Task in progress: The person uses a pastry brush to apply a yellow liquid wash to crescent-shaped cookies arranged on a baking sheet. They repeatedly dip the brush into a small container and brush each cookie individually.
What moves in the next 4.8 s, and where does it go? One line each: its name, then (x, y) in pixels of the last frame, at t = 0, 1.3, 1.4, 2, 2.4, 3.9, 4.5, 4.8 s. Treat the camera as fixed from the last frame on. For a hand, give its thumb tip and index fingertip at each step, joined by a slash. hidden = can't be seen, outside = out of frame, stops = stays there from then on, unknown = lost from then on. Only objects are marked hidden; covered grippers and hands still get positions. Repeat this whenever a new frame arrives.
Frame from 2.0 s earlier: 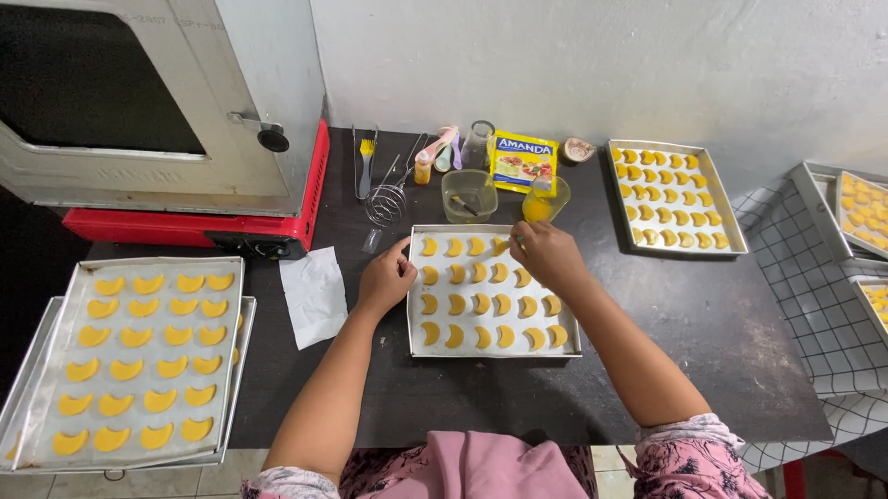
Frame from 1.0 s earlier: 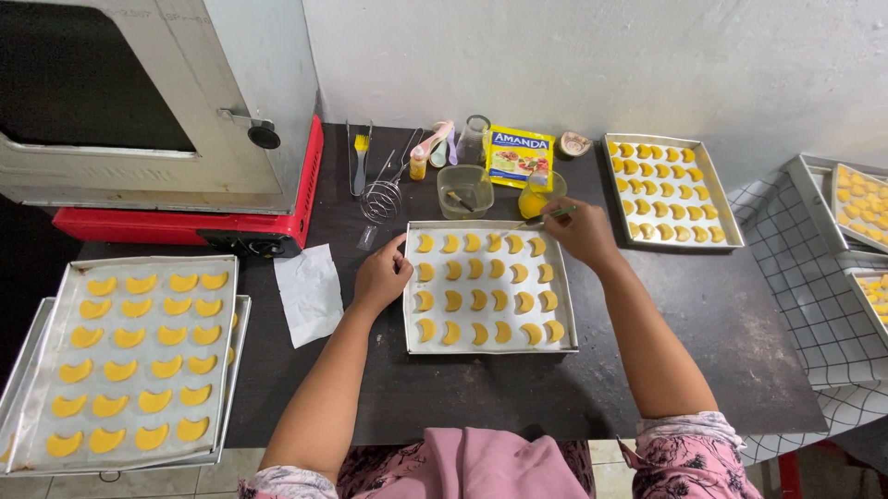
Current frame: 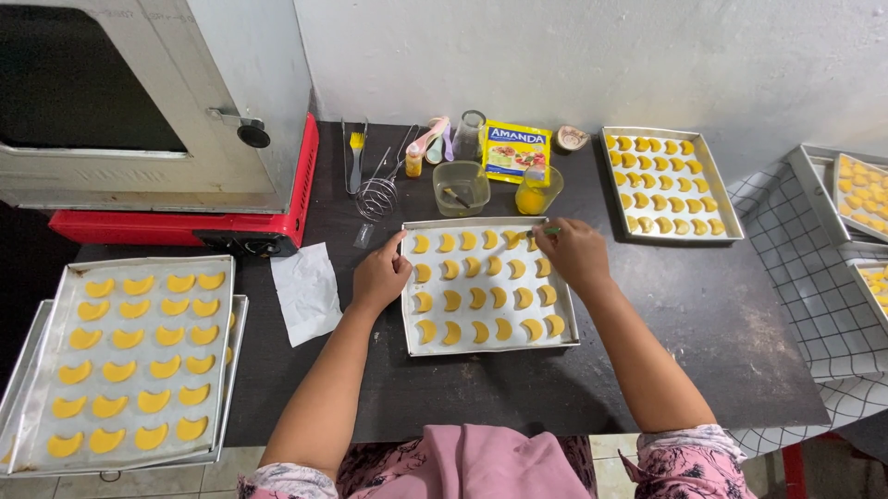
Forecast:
green-handled pastry brush: (534, 233) (530, 230) (531, 232) (528, 259) (534, 256) (555, 183) (548, 184) (555, 171)
right hand: (537, 231)/(548, 232) (526, 233)/(532, 227) (526, 236)/(529, 228) (525, 265)/(528, 260) (533, 267)/(535, 257) (559, 180)/(559, 178) (548, 181)/(551, 180) (565, 168)/(564, 164)

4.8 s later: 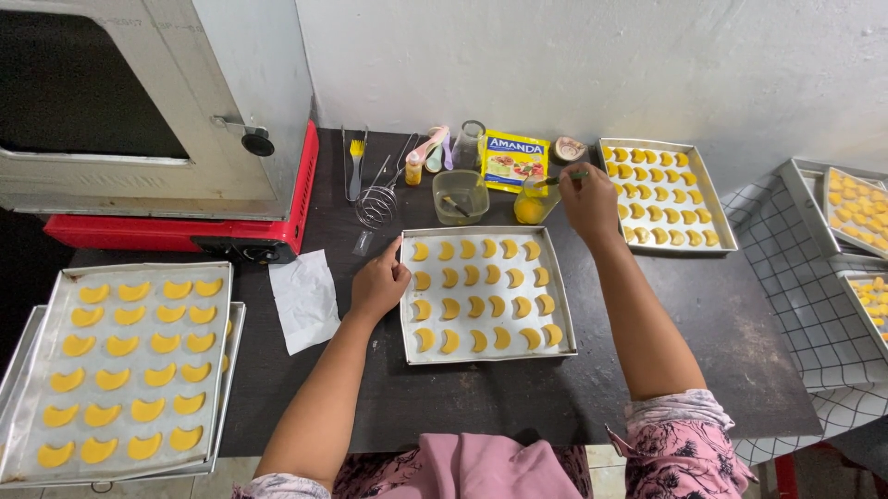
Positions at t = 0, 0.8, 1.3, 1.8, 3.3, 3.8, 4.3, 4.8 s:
right hand: (563, 177)/(563, 173) (552, 181)/(555, 178) (562, 179)/(562, 178) (556, 189)/(559, 184) (548, 192)/(548, 186) (562, 186)/(562, 184) (551, 181)/(556, 181) (547, 186)/(552, 184)

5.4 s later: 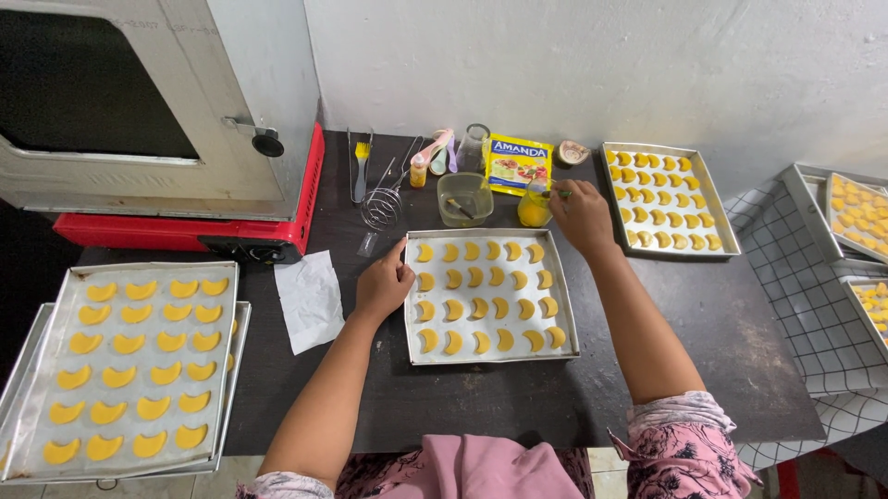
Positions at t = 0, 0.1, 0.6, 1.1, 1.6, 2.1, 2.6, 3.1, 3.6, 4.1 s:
green-handled pastry brush: (549, 194) (551, 190) (553, 192) (550, 195) (556, 193) (570, 185) (561, 195) (564, 194) (586, 190) (588, 239)
right hand: (552, 192)/(555, 188) (555, 188)/(556, 185) (556, 192)/(556, 188) (556, 195)/(553, 188) (568, 193)/(560, 187) (586, 183)/(593, 167) (572, 196)/(578, 176) (574, 194)/(582, 172) (606, 187)/(611, 179) (614, 238)/(613, 241)

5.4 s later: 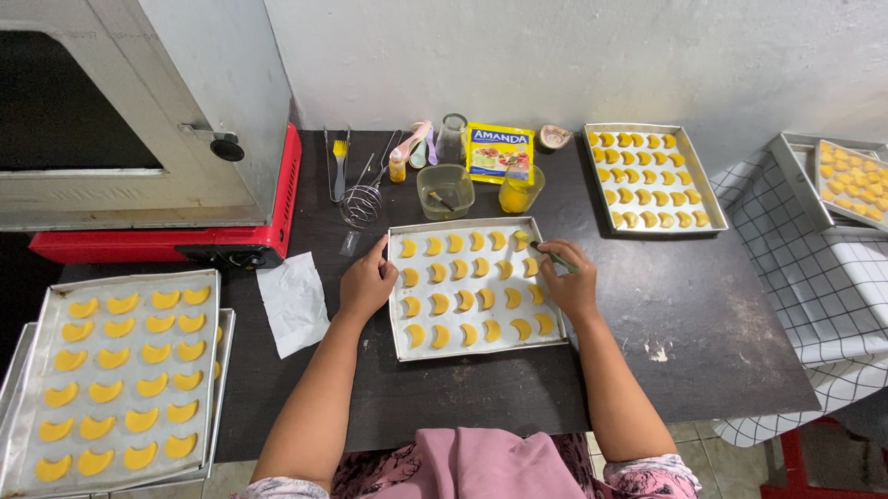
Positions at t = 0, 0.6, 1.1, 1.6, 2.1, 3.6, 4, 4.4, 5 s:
green-handled pastry brush: (545, 251) (551, 259) (551, 248) (543, 250) (543, 258) (560, 221) (541, 208) stops
right hand: (546, 257)/(540, 248) (554, 259)/(545, 254) (551, 253)/(551, 244) (544, 254)/(541, 245) (542, 258)/(542, 255) (568, 221)/(569, 216) (541, 200)/(541, 199) (543, 204)/(546, 204) (539, 208)/(545, 206)

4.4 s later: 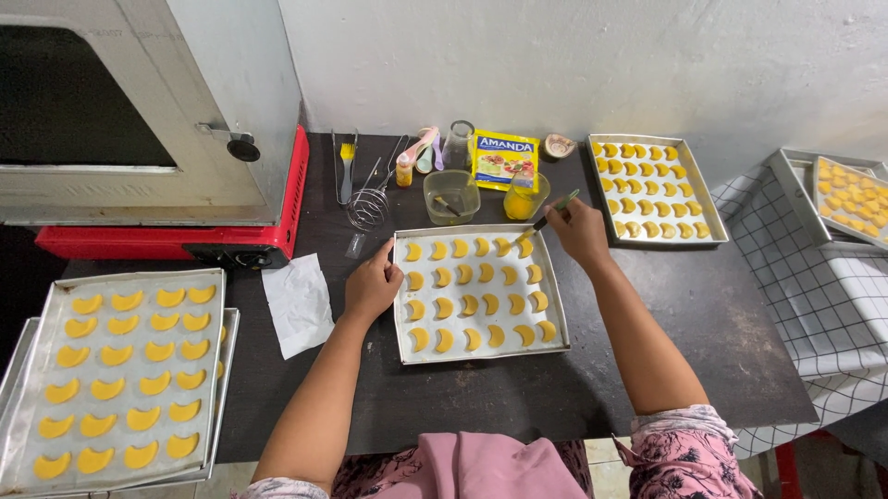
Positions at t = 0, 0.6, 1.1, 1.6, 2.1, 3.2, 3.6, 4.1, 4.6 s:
green-handled pastry brush: (542, 220) (546, 220) (547, 234) (543, 236) (534, 235) (514, 234) (510, 224) (513, 220) (520, 226)
right hand: (547, 211)/(550, 210) (543, 215)/(549, 213) (543, 226)/(559, 232) (540, 229)/(558, 240) (526, 230)/(533, 229) (511, 236)/(518, 231) (506, 234)/(515, 228) (506, 229)/(517, 225) (511, 226)/(522, 225)

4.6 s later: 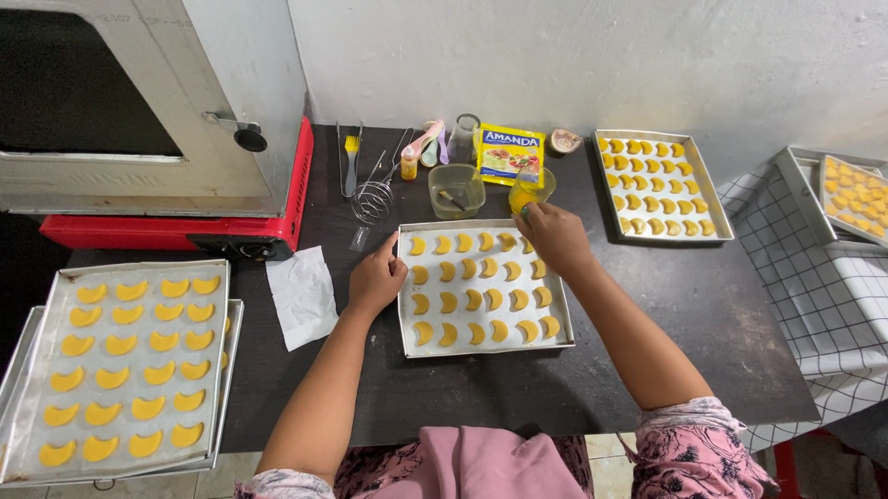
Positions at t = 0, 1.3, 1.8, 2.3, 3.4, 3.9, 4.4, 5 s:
green-handled pastry brush: (524, 222) (544, 257) (544, 273) (560, 259) (551, 266) (556, 259) (544, 269) (551, 250)
right hand: (516, 221)/(527, 220) (542, 265)/(541, 254) (539, 276)/(541, 270) (560, 263)/(559, 260) (546, 269)/(546, 262) (554, 261)/(554, 253) (542, 278)/(541, 271) (549, 253)/(549, 246)

